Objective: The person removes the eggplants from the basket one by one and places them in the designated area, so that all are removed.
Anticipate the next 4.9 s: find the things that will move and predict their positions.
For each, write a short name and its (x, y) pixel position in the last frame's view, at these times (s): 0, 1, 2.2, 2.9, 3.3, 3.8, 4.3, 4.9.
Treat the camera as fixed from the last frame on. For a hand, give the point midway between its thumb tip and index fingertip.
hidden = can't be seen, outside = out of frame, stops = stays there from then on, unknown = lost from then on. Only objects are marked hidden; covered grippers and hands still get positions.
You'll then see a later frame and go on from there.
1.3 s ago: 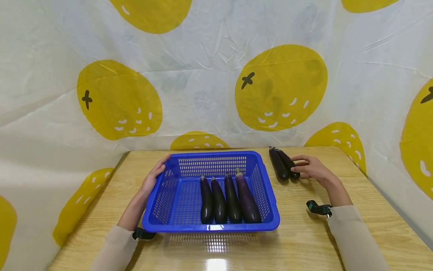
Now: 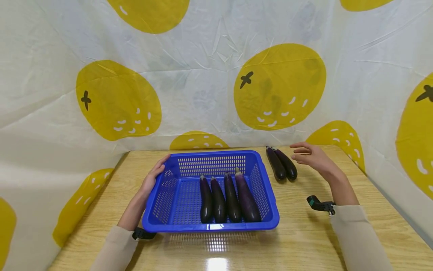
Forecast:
dark purple eggplant: (206, 200) (206, 200) (206, 200) (206, 201) (202, 201) (200, 203) stops
right hand: (296, 151) (262, 151) (206, 171) (201, 187) (198, 190) (195, 197) stops

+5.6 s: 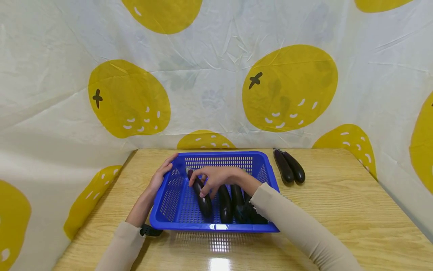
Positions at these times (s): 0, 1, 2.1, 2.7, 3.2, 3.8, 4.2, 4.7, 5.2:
dark purple eggplant: (200, 193) (200, 183) (226, 163) (248, 159) (263, 158) (274, 154) (279, 155) (285, 156) (289, 155)
right hand: (199, 192) (199, 183) (228, 168) (252, 161) (269, 158) (280, 154) (285, 154) (290, 154) (295, 152)

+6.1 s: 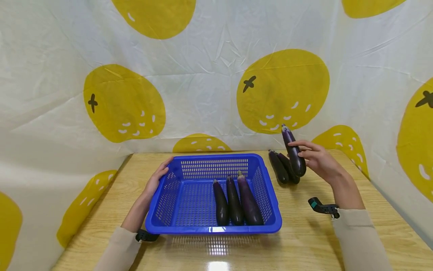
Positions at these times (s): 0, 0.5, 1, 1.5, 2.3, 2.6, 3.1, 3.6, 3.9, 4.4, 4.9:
dark purple eggplant: (294, 151) (300, 147) (309, 147) (307, 156) (302, 163) (300, 163) stops
right hand: (298, 148) (304, 147) (310, 150) (311, 157) (307, 166) stops

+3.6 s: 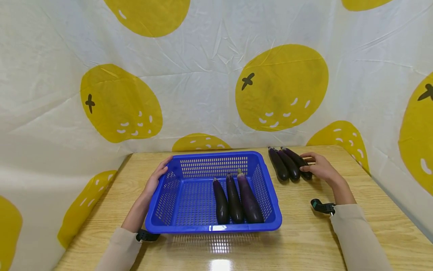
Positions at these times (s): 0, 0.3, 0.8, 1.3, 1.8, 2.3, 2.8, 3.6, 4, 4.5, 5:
right hand: (306, 162) (306, 162) (306, 161) (307, 162) (305, 163) (306, 162) (307, 161) (305, 147) (300, 142) (292, 141) (279, 145)

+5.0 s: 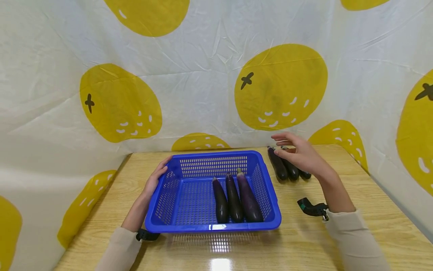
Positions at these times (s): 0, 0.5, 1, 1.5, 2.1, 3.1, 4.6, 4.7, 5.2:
dark purple eggplant: (221, 200) (221, 200) (221, 200) (221, 200) (221, 200) (219, 202) (214, 202) (213, 201) (210, 198)
right hand: (278, 144) (262, 154) (250, 165) (235, 181) (226, 179) (215, 194) (210, 199) (210, 199) (207, 195)

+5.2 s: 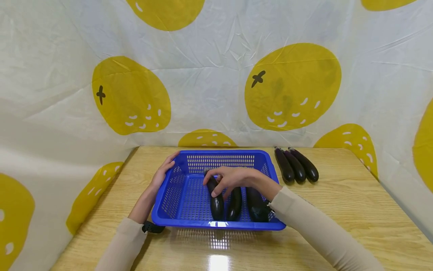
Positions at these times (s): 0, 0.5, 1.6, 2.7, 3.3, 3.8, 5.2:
dark purple eggplant: (214, 195) (214, 189) (225, 178) (258, 161) (271, 160) (281, 156) (313, 147)
right hand: (212, 192) (211, 186) (224, 173) (261, 161) (277, 159) (286, 155) (319, 149)

